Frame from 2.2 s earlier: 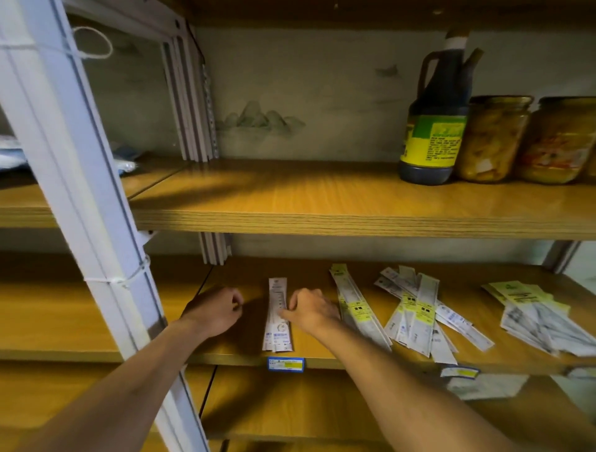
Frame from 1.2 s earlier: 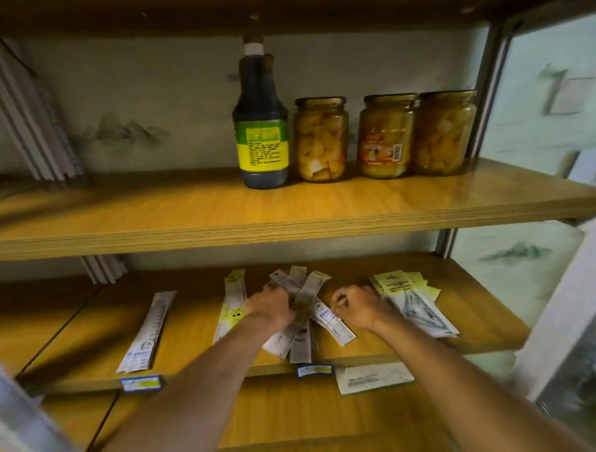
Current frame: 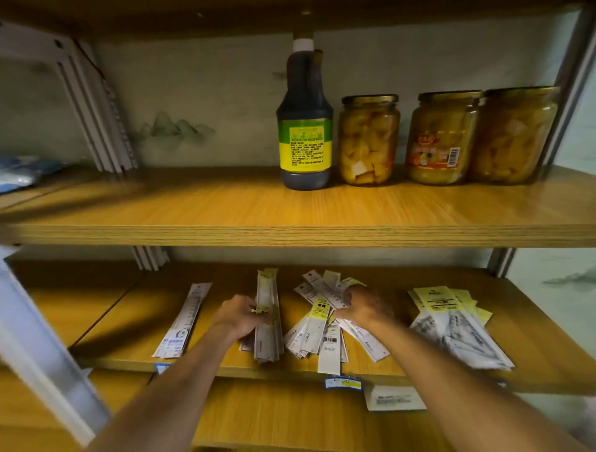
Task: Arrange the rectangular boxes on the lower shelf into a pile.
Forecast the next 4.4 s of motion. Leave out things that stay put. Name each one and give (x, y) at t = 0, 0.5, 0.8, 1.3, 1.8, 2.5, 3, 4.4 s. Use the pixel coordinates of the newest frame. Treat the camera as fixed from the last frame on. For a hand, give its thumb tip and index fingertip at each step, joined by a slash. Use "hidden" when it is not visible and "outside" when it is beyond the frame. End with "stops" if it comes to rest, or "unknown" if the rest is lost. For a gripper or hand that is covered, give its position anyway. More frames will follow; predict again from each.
white packaged ruler: (328, 294) (342, 284) (324, 278) (230, 296) (167, 322) (187, 311) stops
yellow-label packaged ruler: (317, 320) (317, 320) (317, 320) (317, 320) (317, 320) (317, 320) (311, 314) (279, 306)
white packaged ruler: hidden (316, 320) (316, 320) (316, 320) (316, 320) (316, 320) (350, 322) (362, 304)
left hand: (271, 316)/(260, 309) (260, 296)/(254, 290) (201, 300)/(203, 295) (163, 310)/(170, 294) (144, 321)/(154, 305) (250, 297)/(254, 290) (320, 316)/(307, 314) (281, 294)/(279, 293)
right hand: (332, 311)/(344, 302) (345, 282)/(345, 284) (331, 255)/(330, 270) (248, 294)/(252, 295) (181, 318)/(190, 315) (316, 294)/(319, 291) (346, 317)/(349, 313) (350, 290)/(358, 291)

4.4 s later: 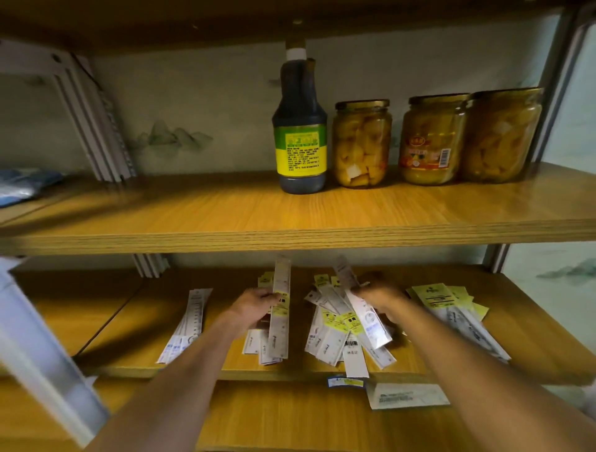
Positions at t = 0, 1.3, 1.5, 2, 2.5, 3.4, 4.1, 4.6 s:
yellow-label packaged ruler: (280, 308) (273, 330) stops
white packaged ruler: (361, 303) (185, 319) (180, 323) (186, 330) stops
yellow-label packaged ruler: (359, 331) (359, 331) (359, 331) (359, 331) (359, 331) (364, 322) (397, 311) (377, 307)
yellow-label packaged ruler: hidden (332, 324) (332, 324) (332, 324) (332, 324) (343, 330) (346, 318) (306, 310)
left hand: (282, 296)/(280, 295) (160, 323)/(168, 303) (150, 324)/(160, 303) (187, 308)/(198, 282) (299, 314)/(305, 300) (330, 320)/(326, 320) (354, 320)/(333, 316) (311, 302)/(306, 300)
right hand: (350, 290)/(357, 291) (190, 306)/(200, 299) (183, 311)/(197, 304) (225, 298)/(237, 282) (334, 307)/(342, 295) (352, 317)/(355, 309) (383, 300)/(387, 293) (365, 298)/(366, 289)

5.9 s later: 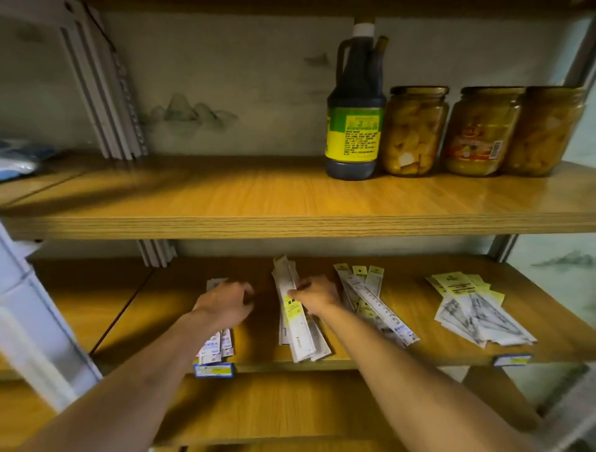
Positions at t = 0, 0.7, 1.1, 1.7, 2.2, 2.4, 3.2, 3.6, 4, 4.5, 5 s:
white packaged ruler: (382, 310) (382, 310) (383, 310) (404, 291) (410, 287) (411, 287) (398, 282) (373, 287) (359, 282) (248, 301) (221, 316)
yellow-label packaged ruler: (372, 287) (372, 287) (372, 287) (385, 306) (381, 302) (377, 307) (326, 297) (304, 309) stops
left hand: (254, 298)/(256, 287) (293, 288)/(297, 280) (352, 302)/(356, 293) (374, 303)/(364, 293) (371, 310)/(363, 303) (366, 311)/(362, 300) (329, 296)/(316, 282) (312, 310)/(291, 297) (289, 289)/(281, 285) (202, 314)/(203, 301) (182, 318)/(191, 302)
right hand: (288, 290)/(295, 285) (354, 284)/(360, 282) (371, 303)/(380, 297) (399, 287)/(401, 282) (411, 284)/(406, 277) (412, 283)/(407, 276) (397, 276)/(393, 272) (373, 284)/(369, 274) (359, 272)/(356, 271) (248, 295)/(250, 290) (221, 305)/(229, 299)

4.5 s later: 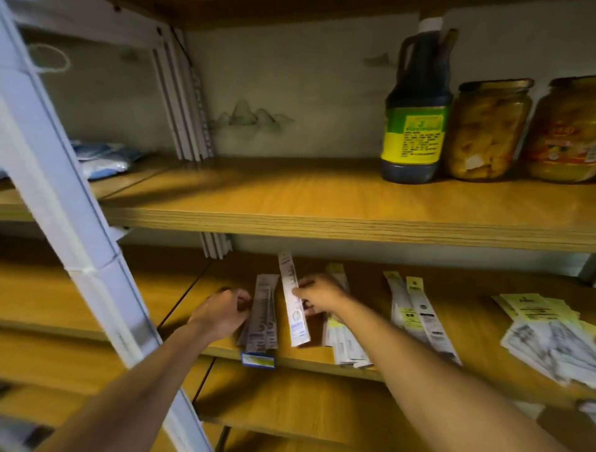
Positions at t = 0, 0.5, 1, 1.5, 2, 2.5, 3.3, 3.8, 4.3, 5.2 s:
white packaged ruler: (293, 299) (263, 310) (271, 305) stops
yellow-label packaged ruler with barcode: (431, 322) (431, 322) (431, 322) (451, 337) (457, 338) (448, 323) (348, 306) (345, 315) (347, 324) hidden
yellow-label packaged ruler: (409, 315) (409, 315) (409, 315) (409, 315) (409, 315) (424, 322) (427, 323) (429, 324) (433, 316) (346, 313)
left hand: (251, 306)/(253, 294) (233, 307)/(242, 293) (365, 299)/(365, 293) (414, 317)/(395, 322) (437, 333)/(399, 311) (419, 300)/(409, 302) (351, 291)/(344, 282) (348, 303)/(334, 290) (362, 284)/(361, 278) (327, 294)/(329, 288)
right hand: (294, 293)/(296, 288) (268, 300)/(276, 295) (405, 306)/(413, 300) (434, 339)/(450, 318) (449, 343)/(456, 334) (440, 324)/(437, 311) (416, 319)/(424, 303) (420, 325)/(432, 313) (423, 311)/(423, 304) (358, 297)/(364, 294)

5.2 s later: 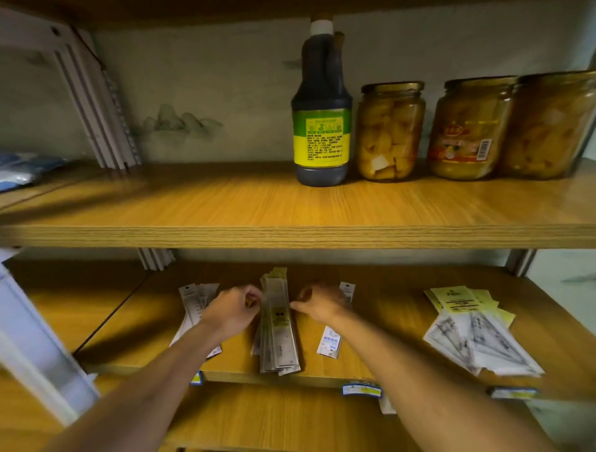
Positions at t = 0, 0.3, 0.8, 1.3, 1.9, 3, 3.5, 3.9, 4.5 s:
white packaged ruler: (194, 308) (194, 308) (194, 308) (194, 308) (194, 308) (181, 328) (190, 324) (164, 314) (165, 304)
white packaged ruler: (333, 326) (333, 326) (348, 328) (268, 298) (169, 320) (137, 309) (108, 317) (128, 308) (128, 321)
left hand: (259, 301)/(263, 295) (325, 304)/(322, 298) (342, 333)/(332, 320) (278, 300)/(266, 285) (189, 318)/(189, 317) (168, 301)/(171, 292) (148, 305)/(160, 304) (165, 296)/(171, 293) (173, 314)/(178, 300)
right hand: (290, 302)/(300, 298) (359, 298)/(358, 298) (395, 321)/(392, 315) (319, 305)/(317, 305) (210, 313)/(213, 310) (183, 324)/(203, 315) (193, 332)/(209, 323) (173, 310)/(183, 296) (177, 301)/(186, 290)

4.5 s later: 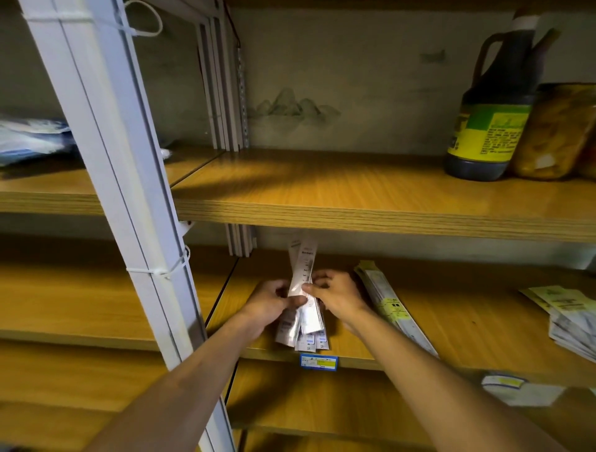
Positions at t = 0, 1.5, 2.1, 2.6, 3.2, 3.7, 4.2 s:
white packaged ruler: hidden hidden (327, 327) (327, 327) (320, 312) (322, 315) (325, 289)
white packaged ruler: hidden (326, 317) (335, 306) (308, 288) (271, 299) (274, 300) (285, 296)
white packaged ruler: (306, 289) (280, 298) (286, 293) (288, 291) hidden hidden hidden
white packaged ruler: (292, 303) (269, 307) hidden hidden hidden hidden hidden
left hand: (308, 299)/(299, 286) (278, 293)/(283, 286) (285, 292)/(289, 279) (290, 292)/(299, 277) (269, 294)/(276, 282) (272, 297)/(281, 284) (284, 293)/(295, 286)
right hand: (302, 287)/(308, 276) (332, 316)/(330, 309) (332, 299)/(332, 289) (309, 284)/(313, 273) (306, 314)/(323, 299) (312, 328)/(325, 312) (318, 290)/(319, 279)

